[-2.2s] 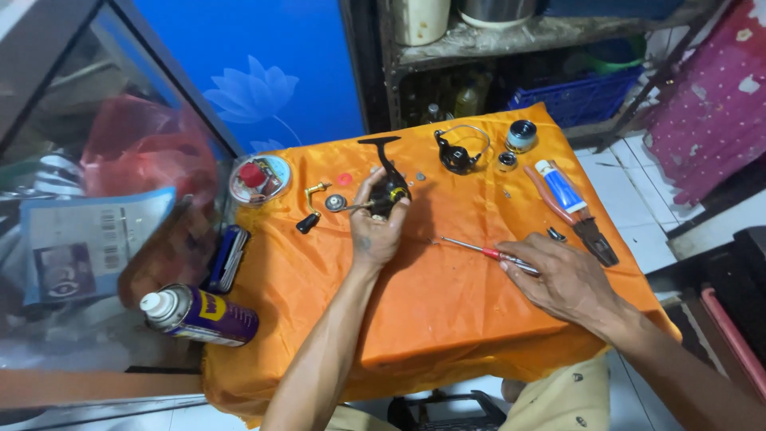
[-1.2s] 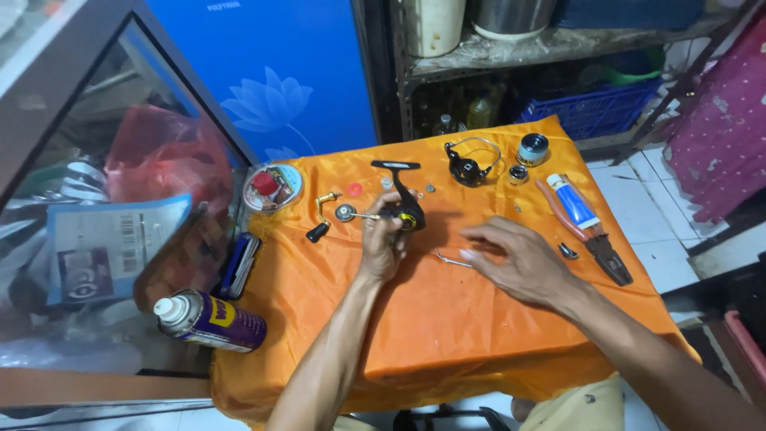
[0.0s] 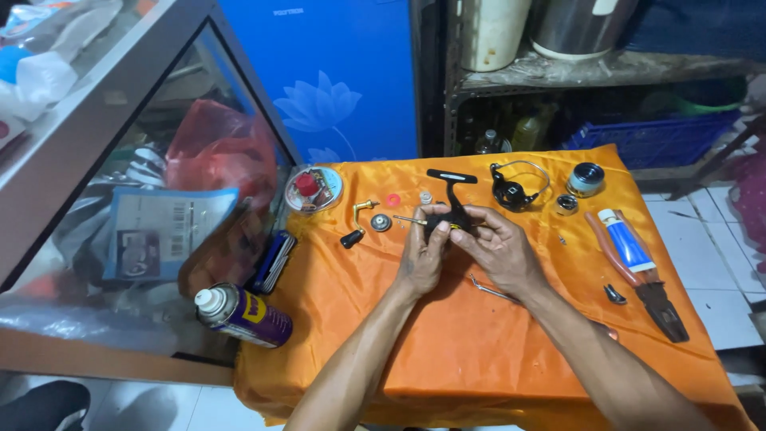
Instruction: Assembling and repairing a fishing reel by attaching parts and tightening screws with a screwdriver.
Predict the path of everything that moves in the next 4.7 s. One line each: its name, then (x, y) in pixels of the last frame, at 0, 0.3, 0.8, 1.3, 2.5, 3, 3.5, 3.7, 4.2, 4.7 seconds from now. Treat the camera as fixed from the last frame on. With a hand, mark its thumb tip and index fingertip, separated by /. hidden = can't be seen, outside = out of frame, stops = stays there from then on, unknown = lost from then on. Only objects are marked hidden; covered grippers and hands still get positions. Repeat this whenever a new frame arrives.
left hand: (445, 223)/(448, 209) (446, 228)/(447, 213) (431, 223)/(439, 208) (435, 224)/(445, 206) (428, 213)/(448, 203) (435, 217)/(450, 206) (441, 221)/(449, 208) (439, 220)/(451, 210) (430, 213)/(447, 206) (446, 231)/(449, 210)
right hand: (451, 235)/(455, 209) (455, 232)/(455, 210) (450, 230)/(454, 202) (458, 231)/(463, 213) (463, 228)/(464, 210) (466, 226)/(466, 211) (467, 225)/(467, 211) (466, 225)/(467, 211) (460, 231)/(463, 214) (458, 238)/(462, 217)

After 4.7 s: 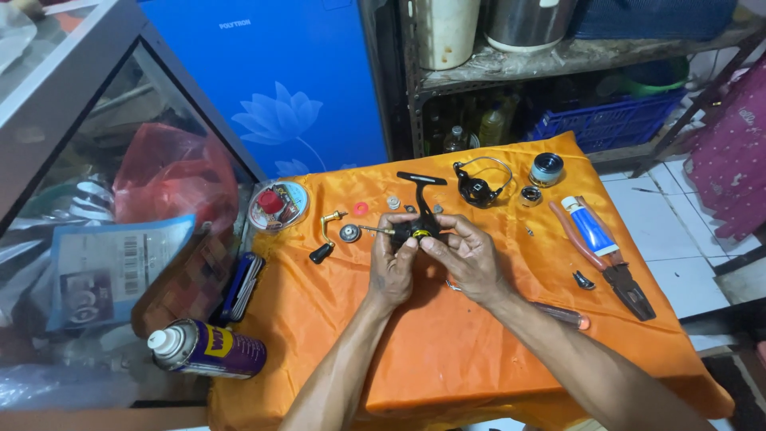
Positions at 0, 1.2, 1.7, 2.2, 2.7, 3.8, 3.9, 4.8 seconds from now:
black fishing reel body: (420, 226) (420, 239) (417, 241) (406, 229) (414, 246) (395, 248) (395, 249) (389, 243)
left hand: (412, 237)/(413, 215) (425, 252)/(412, 228) (424, 250)/(416, 232) (391, 222)/(407, 224) (399, 222)/(409, 239) (373, 222)/(396, 231) (372, 220)/(397, 231) (384, 219)/(393, 233)
right hand: (426, 243)/(428, 220) (435, 246)/(430, 223) (435, 242)/(429, 230) (410, 260)/(416, 225) (415, 266)/(415, 239) (404, 267)/(402, 252) (410, 261)/(403, 256) (411, 258)/(406, 254)

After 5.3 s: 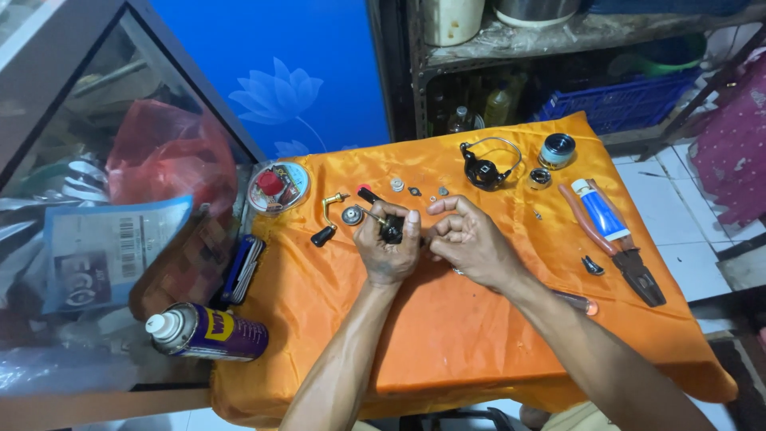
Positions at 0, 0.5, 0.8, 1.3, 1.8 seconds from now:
black fishing reel body: (391, 224) (399, 224) (401, 224) (399, 223) (407, 225)
right hand: (430, 246)/(430, 210) (438, 244)/(430, 222) (442, 245)/(436, 223) (435, 243)/(429, 236) (422, 256)/(417, 248)

